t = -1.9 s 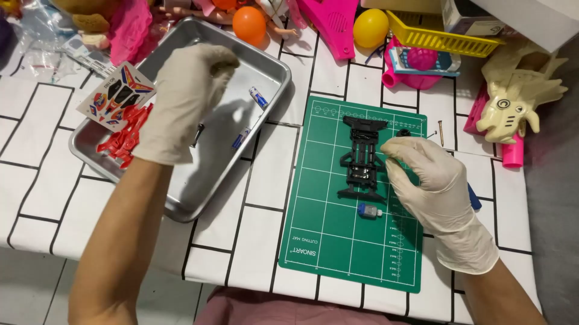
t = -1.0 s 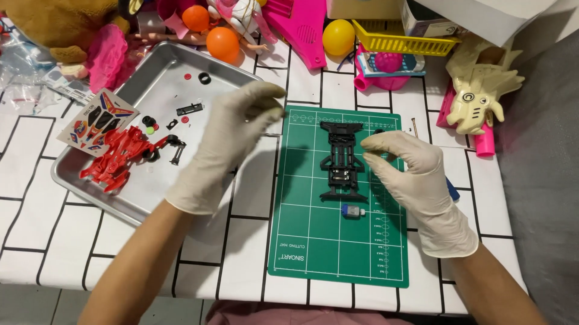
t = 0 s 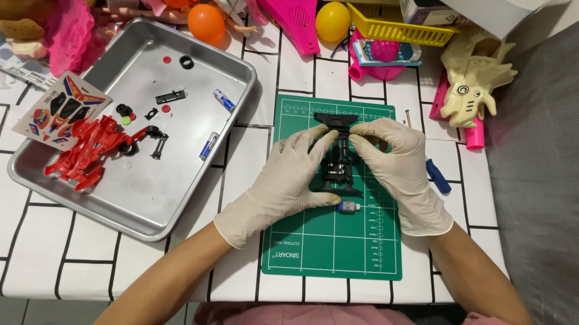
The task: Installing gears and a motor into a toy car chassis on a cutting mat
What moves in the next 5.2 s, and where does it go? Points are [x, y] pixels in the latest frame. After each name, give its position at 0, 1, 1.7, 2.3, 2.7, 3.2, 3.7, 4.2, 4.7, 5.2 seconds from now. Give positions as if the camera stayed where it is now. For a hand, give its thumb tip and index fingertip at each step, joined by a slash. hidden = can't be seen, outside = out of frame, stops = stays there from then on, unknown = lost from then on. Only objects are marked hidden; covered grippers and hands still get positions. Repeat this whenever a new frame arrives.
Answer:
black toy car chassis: [337, 156] [331, 162] stops
left hand: [337, 202]/[335, 130] [316, 203]/[315, 143] [315, 159]/[320, 134] [320, 159]/[325, 137] [321, 160]/[324, 138] [324, 162]/[314, 113] [324, 164]/[320, 118] [324, 163]/[320, 121] stops
right hand: [348, 135]/[349, 129] [345, 136]/[339, 134] [340, 137]/[336, 136] [340, 138]/[335, 138] [337, 137]/[333, 138] [338, 139]/[335, 138] [335, 137]/[332, 141] [336, 140]/[334, 137] [334, 144]/[334, 146] [335, 143]/[336, 143]

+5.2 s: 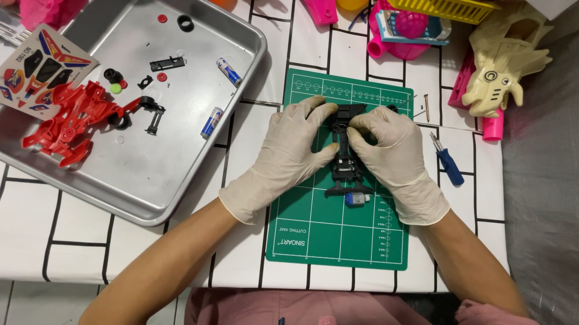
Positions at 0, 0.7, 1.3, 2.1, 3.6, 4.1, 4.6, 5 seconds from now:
flat black plastic gear cover: [167, 63] [167, 63] [175, 62] [311, 86] [345, 113] stops
left hand: [335, 146]/[335, 105] [337, 135]/[333, 95] [154, 61]/[161, 42] [304, 84]/[300, 68] [329, 160]/[331, 86] [326, 157]/[337, 104] [324, 157]/[341, 112] [325, 157]/[342, 113]
right hand: [349, 127]/[350, 126] [363, 125]/[361, 118] [387, 125]/[382, 122] [374, 130]/[376, 123] [347, 131]/[351, 118] [357, 119]/[352, 121] [361, 118]/[354, 117] [360, 120]/[350, 120]

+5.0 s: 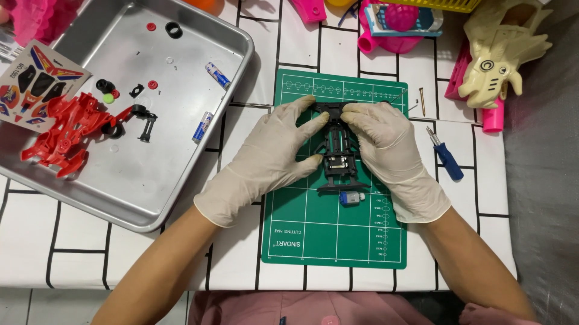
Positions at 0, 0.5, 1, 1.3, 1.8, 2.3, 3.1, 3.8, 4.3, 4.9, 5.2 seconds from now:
right hand: [351, 118]/[341, 119] [349, 120]/[340, 121] [350, 126]/[341, 122] [352, 128]/[342, 122] [357, 129]/[343, 121] [356, 129]/[342, 119] [357, 130]/[338, 119] [362, 134]/[345, 125] stops

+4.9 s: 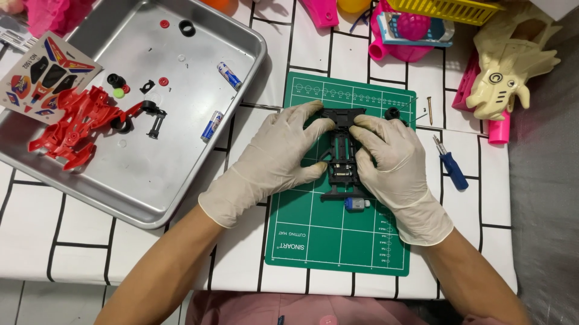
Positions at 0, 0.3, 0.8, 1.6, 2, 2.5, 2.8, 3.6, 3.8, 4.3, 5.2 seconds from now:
right hand: [367, 142]/[351, 132] [368, 142]/[351, 132] [368, 141]/[353, 132] [370, 156]/[347, 156] [365, 156]/[339, 156] [362, 157]/[338, 159] [363, 158]/[339, 160] [371, 153]/[351, 160] [371, 154]/[350, 160] [381, 151]/[357, 123] [380, 150]/[355, 120]

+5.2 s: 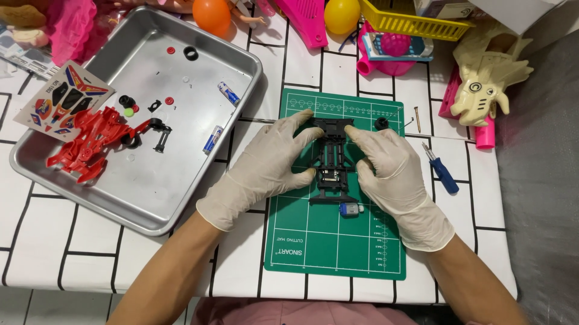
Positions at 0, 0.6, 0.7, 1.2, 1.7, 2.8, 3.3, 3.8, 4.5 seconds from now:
left hand: [314, 172]/[325, 132] [313, 158]/[321, 124] [309, 147]/[318, 122] [304, 133]/[303, 127] [168, 97]/[170, 87] [124, 120]/[128, 105] [130, 117]/[128, 99] [122, 109]/[128, 94] [137, 105]/[147, 93]
right hand: [370, 158]/[345, 130] [368, 150]/[351, 133] [365, 146]/[351, 134] [358, 147]/[354, 139] [371, 141]/[367, 132] [423, 132]/[425, 110] [408, 140]/[413, 114] [390, 179]/[391, 176] [350, 212]/[347, 199]

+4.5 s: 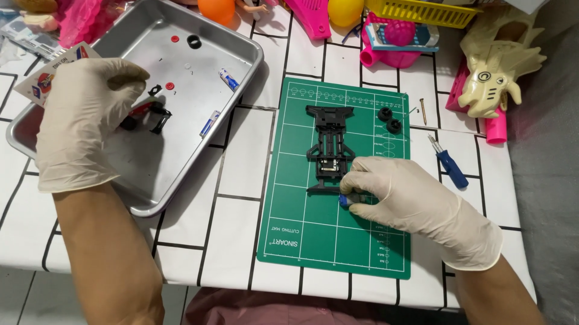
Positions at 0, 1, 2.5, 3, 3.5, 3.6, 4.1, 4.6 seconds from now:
small blue and silver motor: [349, 200] [331, 160] [331, 166] [331, 166] [331, 167] [331, 167] [335, 165] [338, 166]
left hand: [135, 89]/[146, 77] [325, 167]/[333, 152] [320, 163]/[335, 159] [320, 165]/[330, 160] [318, 166]/[331, 161] [318, 166]/[331, 161] [323, 164]/[333, 156] [328, 171]/[333, 166]
right hand: [350, 206]/[348, 193] [333, 164]/[338, 164] [340, 165]/[336, 165] [337, 166]/[334, 165] [334, 168]/[337, 170] [335, 167]/[336, 170] [341, 163]/[337, 164] [342, 168]/[339, 164]

